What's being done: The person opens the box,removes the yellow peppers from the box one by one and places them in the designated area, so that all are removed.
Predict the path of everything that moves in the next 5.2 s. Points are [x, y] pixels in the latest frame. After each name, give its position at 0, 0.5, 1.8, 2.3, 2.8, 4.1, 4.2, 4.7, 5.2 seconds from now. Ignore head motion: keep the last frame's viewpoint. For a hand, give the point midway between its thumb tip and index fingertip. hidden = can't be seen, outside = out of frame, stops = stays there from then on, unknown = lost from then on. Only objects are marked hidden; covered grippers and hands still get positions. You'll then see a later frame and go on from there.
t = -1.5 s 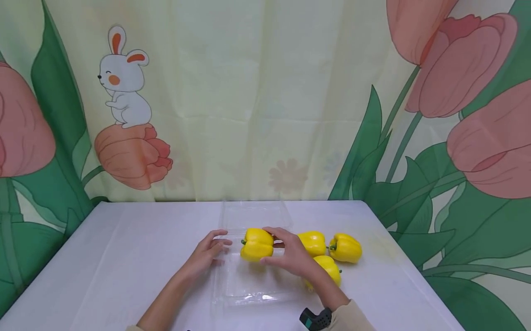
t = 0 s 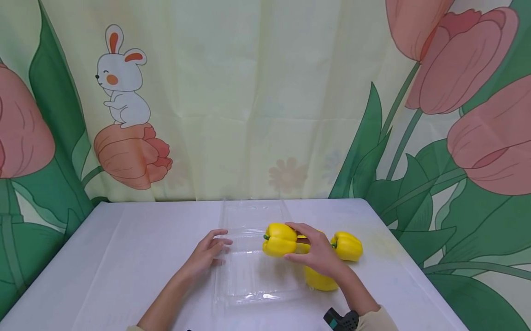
yellow bell pepper: [280, 240] [287, 240] [302, 242] [310, 241] [315, 242] [331, 246] [332, 247] [339, 250] [345, 251]
right hand: [287, 240] [294, 240] [310, 241] [317, 242] [323, 243] [339, 247] [340, 247] [347, 250] [351, 252]

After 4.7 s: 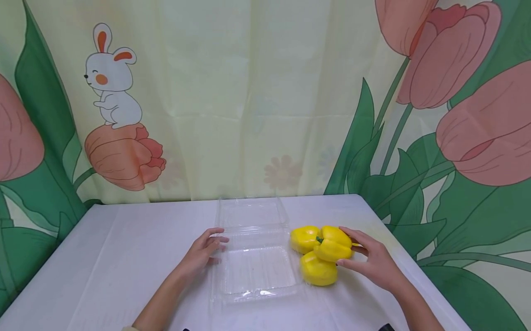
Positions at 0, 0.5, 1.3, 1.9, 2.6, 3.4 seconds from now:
yellow bell pepper: [334, 245] [339, 246] [349, 250] [356, 255] [358, 264] hidden
right hand: [341, 245] [345, 246] [358, 250] [363, 255] [365, 264] unknown

